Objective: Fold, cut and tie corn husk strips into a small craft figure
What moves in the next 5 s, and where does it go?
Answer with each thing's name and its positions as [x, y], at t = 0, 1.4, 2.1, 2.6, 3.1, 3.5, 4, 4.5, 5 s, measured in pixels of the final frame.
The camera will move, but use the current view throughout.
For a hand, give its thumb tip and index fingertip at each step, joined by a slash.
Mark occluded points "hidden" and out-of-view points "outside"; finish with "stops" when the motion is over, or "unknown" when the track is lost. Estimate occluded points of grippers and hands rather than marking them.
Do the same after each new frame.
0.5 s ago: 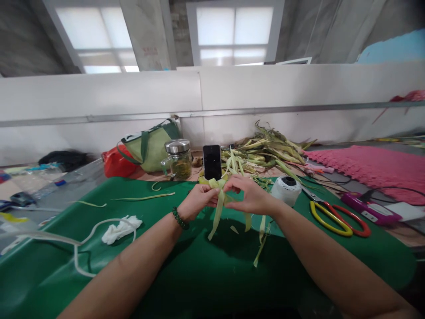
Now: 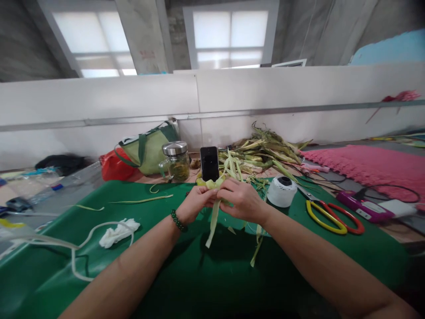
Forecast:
folded corn husk strips: [216, 191] [218, 188] [218, 190] [218, 190] [221, 196] [221, 200] [217, 194] [220, 197] [218, 202]
left hand: [225, 190]/[220, 198] [220, 188]/[220, 194] [219, 187]/[220, 193] [225, 194]/[224, 195] [224, 203]/[228, 205] [229, 206]/[225, 212] [225, 196]/[222, 200] [227, 205]/[223, 207] [226, 211]/[225, 211]
right hand: [218, 200]/[219, 200] [228, 187]/[233, 188] [223, 193]/[233, 196] [227, 201]/[226, 196] [221, 193]/[226, 196] [218, 198]/[223, 203] [225, 200]/[232, 206] [225, 204]/[232, 206] [224, 207]/[223, 209]

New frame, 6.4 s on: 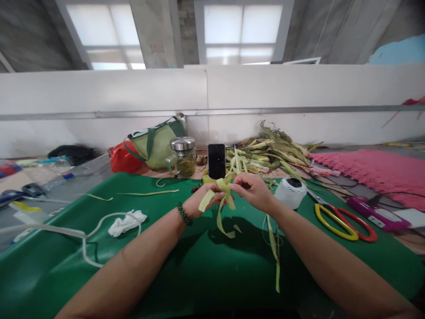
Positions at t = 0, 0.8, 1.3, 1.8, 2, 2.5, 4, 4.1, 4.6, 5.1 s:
left hand: [232, 194]/[232, 197] [226, 202]/[232, 197] [235, 198]/[230, 201] [236, 198]/[232, 198] [232, 189]/[229, 190] [230, 184]/[227, 185] [232, 186]/[231, 185] [232, 186]/[231, 184] [235, 193]/[236, 193] [240, 197]/[236, 199]
right hand: [230, 185]/[236, 192] [232, 190]/[238, 194] [229, 193]/[235, 195] [226, 189]/[230, 196] [231, 187]/[235, 189] [224, 194]/[225, 195] [229, 187]/[230, 190] [229, 187]/[233, 191] [236, 177]/[235, 189] [228, 189]/[233, 191]

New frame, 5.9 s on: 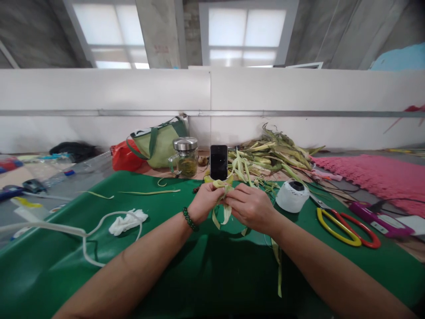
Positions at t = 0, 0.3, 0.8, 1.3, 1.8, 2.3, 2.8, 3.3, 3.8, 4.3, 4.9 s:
left hand: [234, 190]/[232, 192] [233, 189]/[231, 190] [232, 185]/[229, 184] [234, 189]/[234, 186] [239, 207]/[238, 203] [229, 207]/[234, 202] [230, 208]/[236, 200] [243, 206]/[241, 207] [245, 205]/[241, 203] [241, 205]/[237, 198] [233, 193]/[225, 185]
right hand: [228, 202]/[225, 203] [233, 203]/[225, 203] [229, 193]/[229, 194] [232, 192]/[233, 197] [229, 199]/[227, 202] [226, 197]/[223, 199] [227, 198]/[222, 195] [230, 195]/[228, 185] [230, 195]/[237, 196] [237, 188]/[244, 192] [237, 191]/[237, 192]

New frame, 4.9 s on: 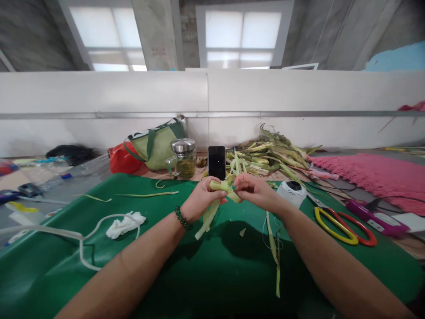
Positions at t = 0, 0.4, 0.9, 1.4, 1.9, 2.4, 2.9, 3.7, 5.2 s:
folded corn husk strips: [223, 189] [221, 188] [224, 189] [224, 195] [224, 191] [227, 197] [224, 196] [228, 186] [229, 190]
left hand: [231, 194]/[222, 186] [231, 194]/[220, 189] [224, 195]/[225, 197] [221, 200]/[227, 201] [230, 204]/[230, 182] [235, 193]/[230, 196] [224, 190]/[221, 193] [233, 193]/[227, 201] [238, 192]/[236, 196]
right hand: [235, 192]/[235, 192] [231, 192]/[227, 196] [228, 187]/[230, 195] [226, 195]/[231, 200] [232, 196]/[232, 197] [231, 192]/[233, 195] [234, 197]/[235, 199] [234, 179]/[234, 182] [238, 180]/[240, 183]

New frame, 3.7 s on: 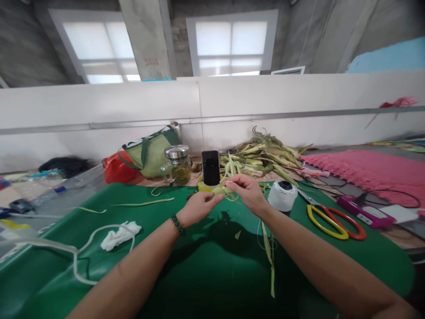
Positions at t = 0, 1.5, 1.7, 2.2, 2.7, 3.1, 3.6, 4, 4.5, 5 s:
folded corn husk strips: [221, 190] [222, 194] [221, 193] [223, 194] [223, 190] [221, 193] [216, 189] [217, 189] [210, 189] hidden
left hand: [226, 196]/[221, 204] [230, 195]/[229, 200] [223, 186]/[227, 204] [225, 191]/[227, 203] [227, 194]/[229, 188] [225, 195]/[224, 205] [223, 189]/[220, 196] [224, 192]/[219, 197] [217, 190]/[213, 193] unknown
right hand: [226, 183]/[226, 185] [229, 184]/[232, 186] [226, 187]/[229, 192] [231, 181]/[233, 186] [231, 179]/[232, 184] [231, 181]/[233, 187] [221, 196]/[226, 198] [222, 199]/[227, 203] [234, 199]/[234, 202] [220, 204]/[220, 196]

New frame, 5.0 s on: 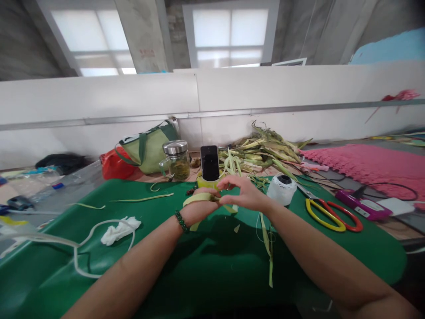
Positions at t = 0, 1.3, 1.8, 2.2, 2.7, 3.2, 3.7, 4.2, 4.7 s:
folded corn husk strips: hidden [219, 197] [220, 200] [217, 190] [214, 186] [210, 186] [213, 183] [213, 185] [216, 194]
right hand: [219, 199]/[219, 191] [224, 202]/[233, 206] [228, 204]/[237, 205] [231, 188]/[236, 201] [208, 196]/[215, 204] [211, 203]/[219, 210] [221, 181]/[222, 192] [222, 190]/[234, 197] [220, 187]/[224, 195]

